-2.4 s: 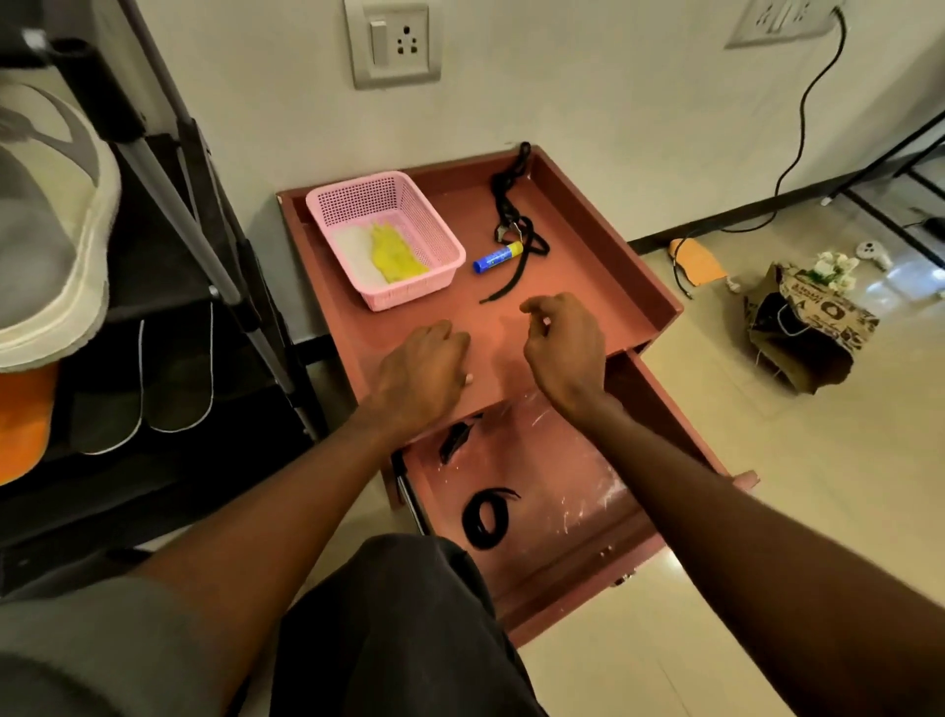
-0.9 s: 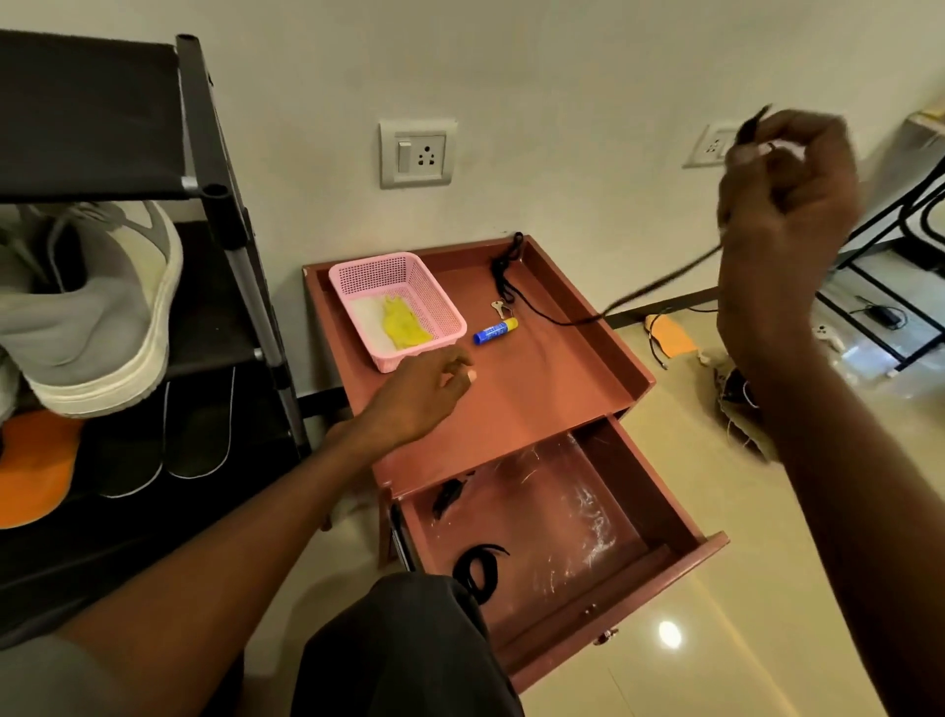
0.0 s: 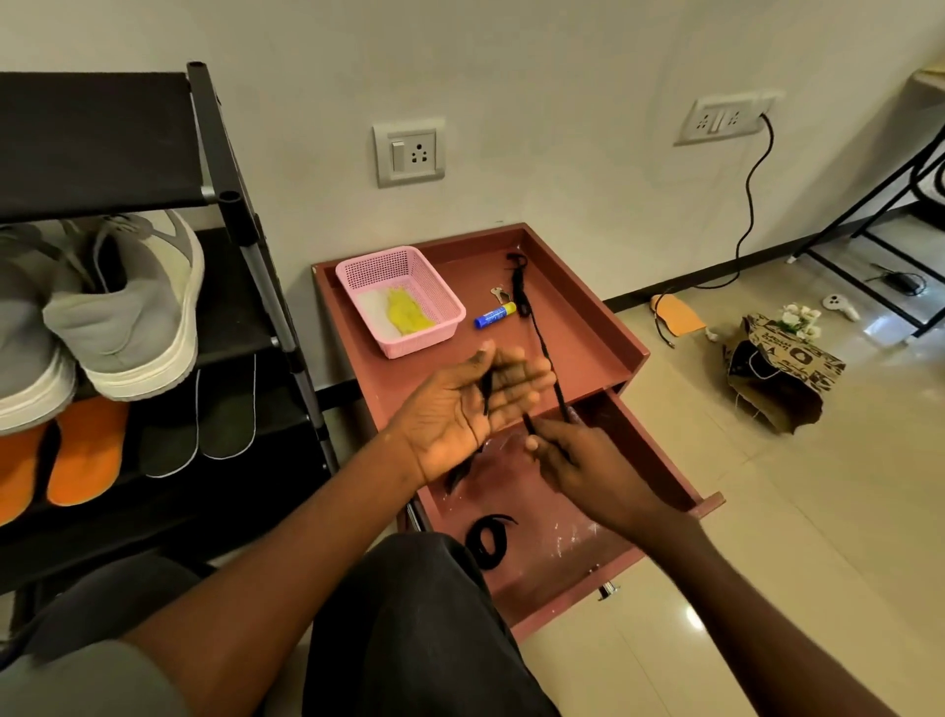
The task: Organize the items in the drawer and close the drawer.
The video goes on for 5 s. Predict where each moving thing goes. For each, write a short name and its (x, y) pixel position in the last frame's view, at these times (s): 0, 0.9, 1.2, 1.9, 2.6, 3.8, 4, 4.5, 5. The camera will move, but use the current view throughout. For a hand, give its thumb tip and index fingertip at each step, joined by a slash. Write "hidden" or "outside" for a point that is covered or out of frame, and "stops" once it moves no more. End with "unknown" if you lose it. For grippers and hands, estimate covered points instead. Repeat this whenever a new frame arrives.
black shoelace: (543, 352) (484, 393) (506, 397) (505, 388) (492, 365) (458, 370) (461, 368) (421, 356) (441, 337)
left hand: (496, 348)/(528, 359) (470, 334)/(504, 332) (509, 369)/(524, 414) (509, 359)/(531, 404) (491, 328)/(512, 377) (457, 318)/(440, 355) (456, 309)/(444, 351) (428, 305)/(448, 334) (422, 288)/(427, 330)
right hand: (526, 440)/(528, 462) (471, 468)/(477, 493) (554, 363)/(538, 390) (560, 352)/(544, 378) (547, 364)/(534, 388) (485, 379)/(476, 356) (470, 376)/(476, 329) (417, 440)/(414, 467) (470, 383)/(460, 418)

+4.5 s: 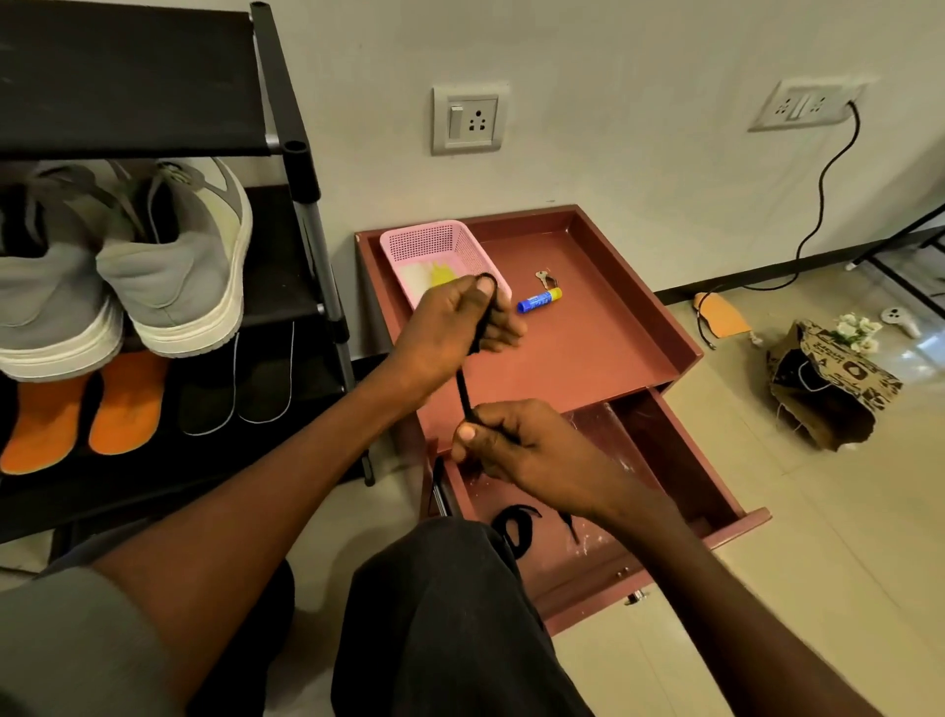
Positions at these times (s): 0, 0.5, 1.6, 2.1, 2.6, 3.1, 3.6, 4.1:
black shoelace: (475, 337) (498, 318) (530, 393) (590, 480) (589, 518) stops
reddish-brown drawer: (588, 517) (588, 517) (588, 517) (588, 517) (588, 517) (602, 504) (572, 447) (545, 437)
left hand: (486, 283)/(503, 316) (483, 265)/(487, 310) (533, 330)/(535, 370) (579, 469)/(576, 481) (571, 503)/(555, 503) (616, 600)/(603, 468) (556, 473)/(528, 385) (531, 433)/(520, 384)
right hand: (466, 426)/(460, 454) (522, 371)/(507, 406) (541, 394)/(532, 393) (604, 488)/(603, 493) (620, 501)/(613, 497) (642, 581)/(636, 491) (575, 468)/(574, 386) (557, 430)/(562, 391)

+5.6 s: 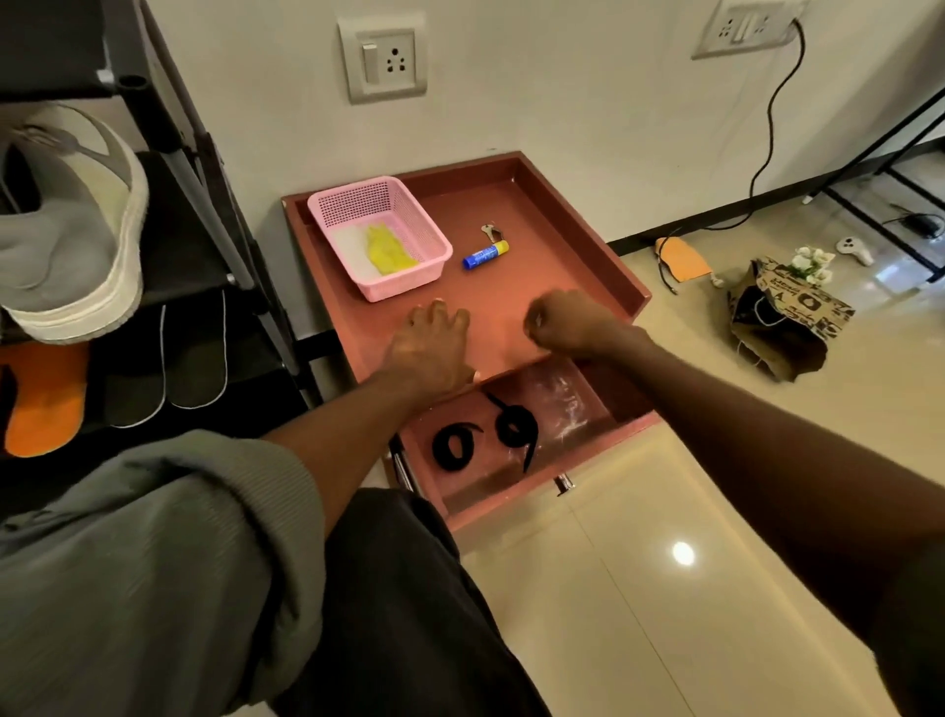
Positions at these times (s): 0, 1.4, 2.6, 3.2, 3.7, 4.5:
reddish-brown drawer: (520, 432) (520, 432) (520, 432) (520, 432) (538, 428) (507, 387)
blue and yellow glue stick: (486, 254) (549, 401) (550, 420) (550, 420) (550, 420) hidden
small bunch of keys: (492, 232) (492, 232) (486, 236) (577, 366) (570, 389) hidden
left hand: (479, 376)/(460, 312) (480, 376)/(457, 319) (472, 379)/(452, 322) (486, 383)/(481, 352) (558, 477)/(514, 363) (484, 384)/(486, 354)
right hand: (537, 328)/(533, 331) (544, 404)/(556, 401) (493, 239)/(488, 240) (588, 370)/(581, 371) (575, 390)/(574, 355) (526, 371)/(532, 348)

